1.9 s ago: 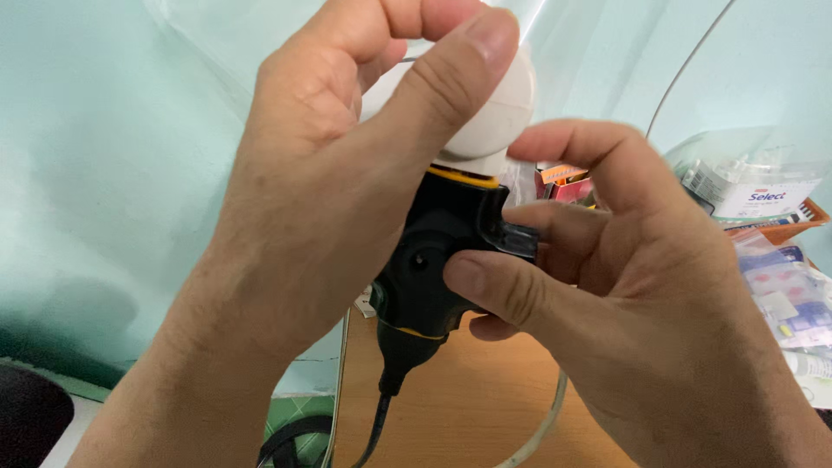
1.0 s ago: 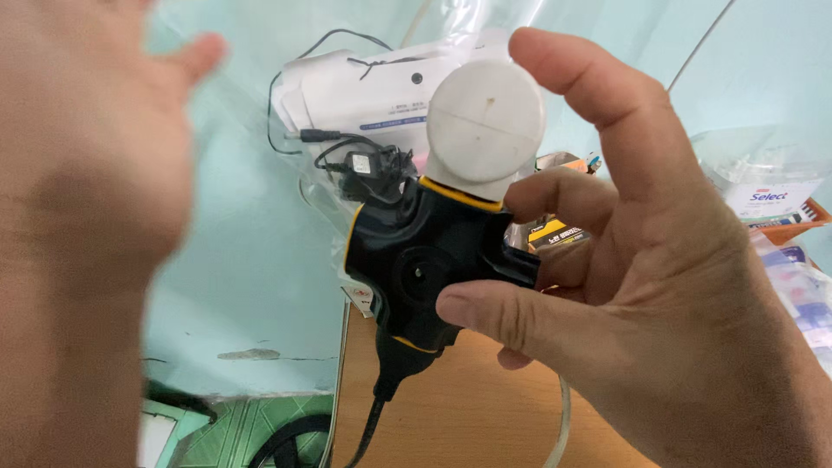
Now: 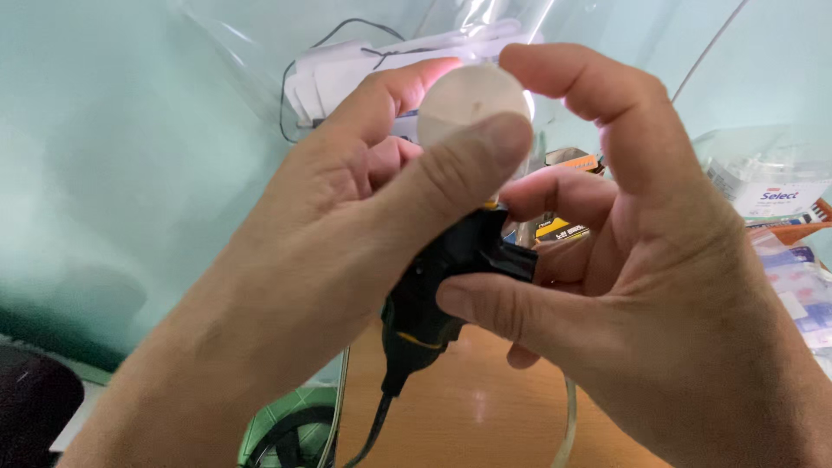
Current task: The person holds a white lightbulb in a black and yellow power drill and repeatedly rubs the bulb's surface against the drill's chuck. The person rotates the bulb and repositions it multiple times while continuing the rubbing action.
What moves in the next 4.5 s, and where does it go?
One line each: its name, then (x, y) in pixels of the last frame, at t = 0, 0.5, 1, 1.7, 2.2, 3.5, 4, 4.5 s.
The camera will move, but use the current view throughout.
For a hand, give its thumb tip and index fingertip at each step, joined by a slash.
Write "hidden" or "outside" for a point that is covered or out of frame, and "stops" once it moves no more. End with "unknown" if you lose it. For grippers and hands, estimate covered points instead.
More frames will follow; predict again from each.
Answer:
white plug-in light bulb: (473, 110) (506, 83) (520, 52) (512, 74) (523, 110) (548, 165) (533, 151) (560, 175)
black and yellow power socket: (442, 276) (461, 246) (486, 236) (449, 250) (452, 273) (464, 287) (473, 295) (492, 292)
left hand: (510, 100)/(488, 75) (503, 116)/(498, 201) (519, 94)/(497, 186) (438, 7)/(449, 15) (469, 32)/(525, 26) (469, 121)/(507, 113) (456, 127)/(499, 121) (507, 148)/(518, 113)
right hand: (459, 305)/(523, 63) (492, 254)/(569, 32) (754, 5)/(686, 9) (481, 225)/(565, 60) (497, 270)/(585, 100) (487, 286)/(586, 105) (518, 275)/(601, 161) (484, 300)/(599, 134)

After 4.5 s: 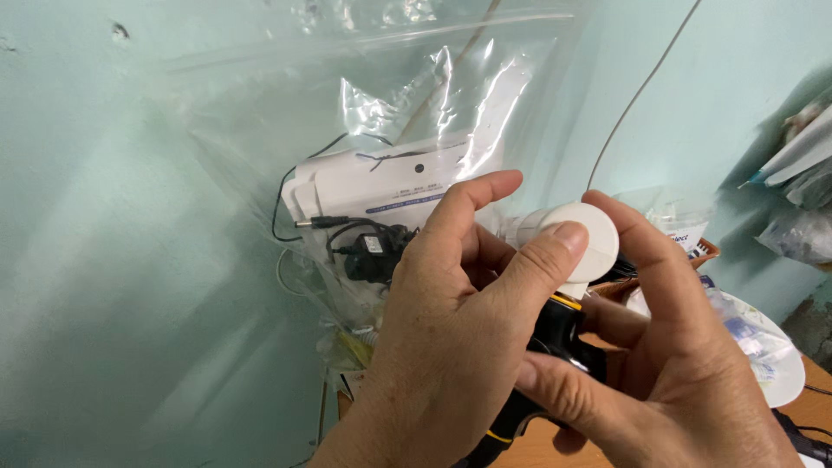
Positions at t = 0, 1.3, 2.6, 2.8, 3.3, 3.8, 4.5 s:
white plug-in light bulb: (582, 247) (610, 287) (543, 277) (535, 276) (534, 285) (551, 280) (569, 264)
black and yellow power socket: (546, 358) (546, 405) (488, 398) (481, 398) (480, 405) (514, 396) (533, 390)
left hand: (563, 233)/(525, 199) (590, 172)/(550, 168) (419, 159)/(433, 112) (419, 171)/(435, 114) (399, 162)/(418, 123) (558, 336)/(526, 208) (575, 327)/(578, 228)
right hand: (531, 367)/(596, 211) (563, 415)/(604, 220) (508, 403)/(561, 224) (502, 402)/(553, 224) (503, 411)/(546, 232) (529, 395)/(571, 210) (555, 379)/(553, 220)

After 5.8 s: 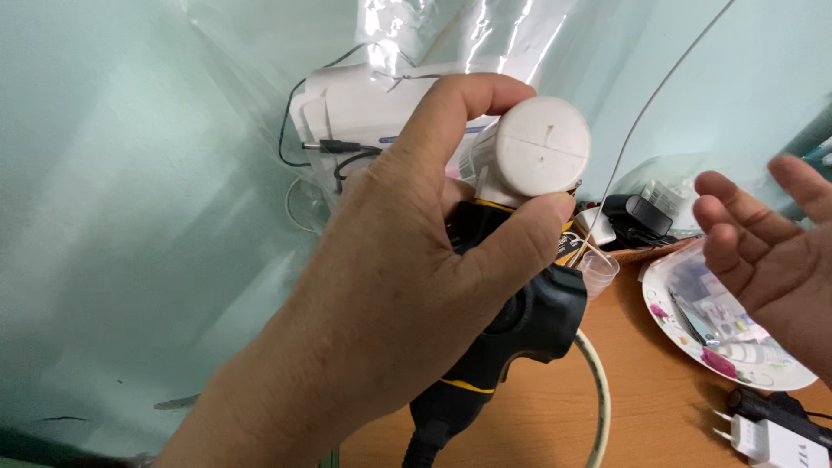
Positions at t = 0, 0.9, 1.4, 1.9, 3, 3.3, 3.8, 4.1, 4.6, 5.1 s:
white plug-in light bulb: (541, 149) (586, 155) (556, 185) (577, 195) (553, 185) (615, 210) (583, 159) (623, 133) (662, 127) (599, 177)
black and yellow power socket: (520, 312) (512, 314) (495, 324) (524, 314) (523, 324) (573, 355) (552, 306) (571, 297) (575, 309) (536, 352)
left hand: (550, 211)/(531, 120) (587, 206)/(553, 120) outside/(342, 37) (533, 148)/(517, 111) (572, 216)/(558, 154) (634, 250)/(613, 181) (583, 195)/(570, 131) (618, 170)/(615, 100) (610, 92)/(623, 101) (380, 64)/(449, 83)
right hand: (794, 180)/(787, 171) (535, 308)/(600, 105) (519, 341)/(575, 129) (533, 329)/(579, 154) (651, 198)/(639, 165) (794, 136)/(688, 157) (619, 209)/(592, 157) (654, 170)/(631, 93) (625, 196)/(658, 75) (579, 250)/(621, 125)

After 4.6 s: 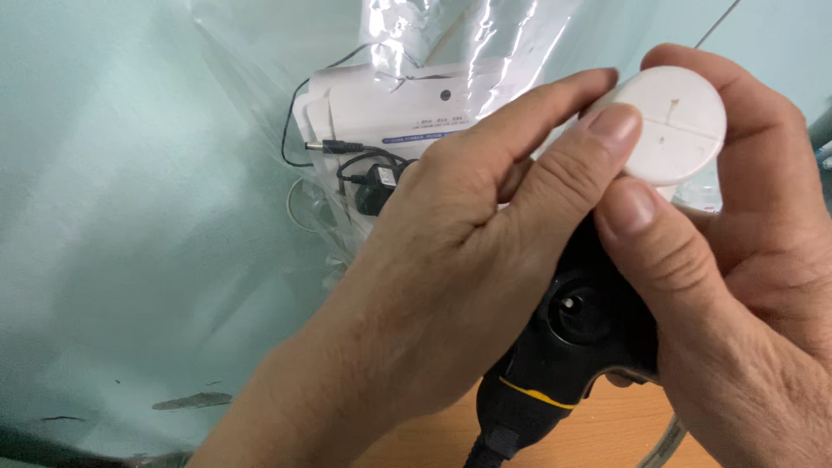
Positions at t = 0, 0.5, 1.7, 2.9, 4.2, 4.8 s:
white plug-in light bulb: (667, 127) (603, 177) (600, 185) (551, 170) (560, 150) (592, 203)
black and yellow power socket: (578, 309) (539, 353) (571, 366) (516, 340) (545, 311) (524, 350)
left hand: (618, 92)/(628, 102) (383, 63)/(451, 83) (597, 213)/(597, 134) (540, 199)/(530, 139) (567, 172)/(526, 104) (458, 67)/(475, 97)
right hand: (630, 197)/(662, 76) (583, 251)/(625, 125) (558, 297)/(594, 139) (756, 161)/(662, 175) (601, 232)/(585, 148) (562, 261)/(593, 140)

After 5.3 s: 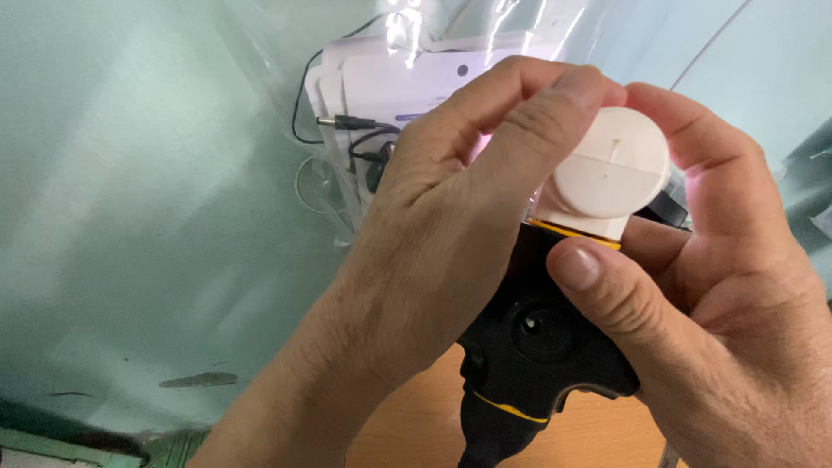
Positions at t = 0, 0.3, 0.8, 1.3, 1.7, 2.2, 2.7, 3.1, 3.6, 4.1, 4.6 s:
white plug-in light bulb: (611, 165) (621, 167) (632, 154) (619, 163) (607, 178) (615, 177) (619, 171) (635, 181) (668, 177) (667, 162) (670, 152)
black and yellow power socket: (541, 328) (553, 329) (560, 314) (546, 327) (548, 337) (553, 333) (563, 306) (573, 317) (600, 312) (593, 309) (579, 309)
left hand: (574, 85)/(610, 119) (602, 108)/(611, 126) outside outside/(484, 32) outside/(544, 32) outside/(510, 67) (579, 188)/(613, 259) (601, 189)/(603, 282) (643, 184)/(615, 282) (641, 184)/(614, 278) (634, 166)/(608, 268)
right hand: (571, 249)/(629, 103) (586, 245)/(644, 101) (605, 229)/(657, 94) (592, 245)/(644, 103) (586, 258)/(625, 131) (597, 260)/(637, 131) (606, 243)/(639, 164) (697, 178)/(664, 153) (756, 120)/(674, 128) (696, 164)/(657, 148) outside/(802, 171)

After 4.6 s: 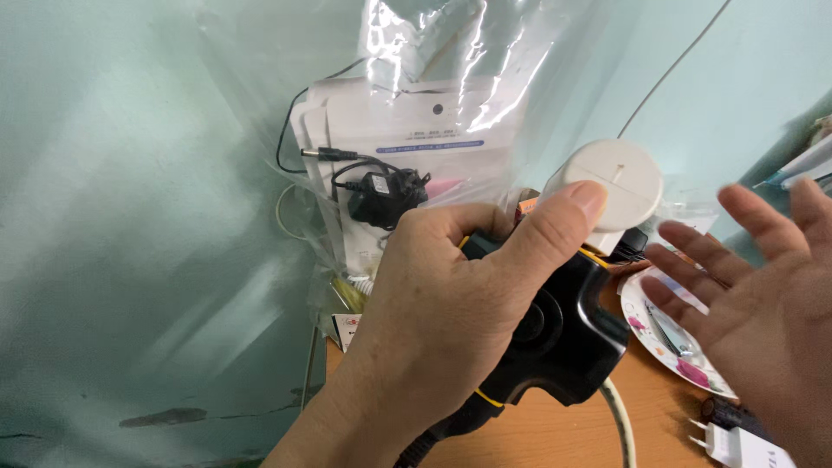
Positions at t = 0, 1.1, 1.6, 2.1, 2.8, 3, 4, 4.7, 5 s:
white plug-in light bulb: (611, 187) (616, 192) (563, 217) (533, 236) (546, 228) (544, 223) (576, 225) (610, 237) (622, 239)
black and yellow power socket: (542, 325) (556, 312) (524, 342) (497, 367) (513, 344) (513, 341) (529, 345) (554, 351) (560, 350)
left hand: (581, 199)/(567, 288) (543, 183)/(538, 285) (477, 172)/(488, 251) (429, 147)/(481, 178) (465, 212)/(520, 271) (492, 218)/(549, 295) (546, 234)/(533, 340) (577, 246)/(564, 345) (591, 246)/(577, 340)
right hand: (797, 193)/(733, 201) (595, 220)/(623, 167) (544, 250)/(566, 192) (517, 272)/(542, 209) (517, 294)/(554, 214) (522, 289)/(550, 214) (734, 222)/(718, 204) (644, 228)/(608, 226) (678, 208)/(626, 209)

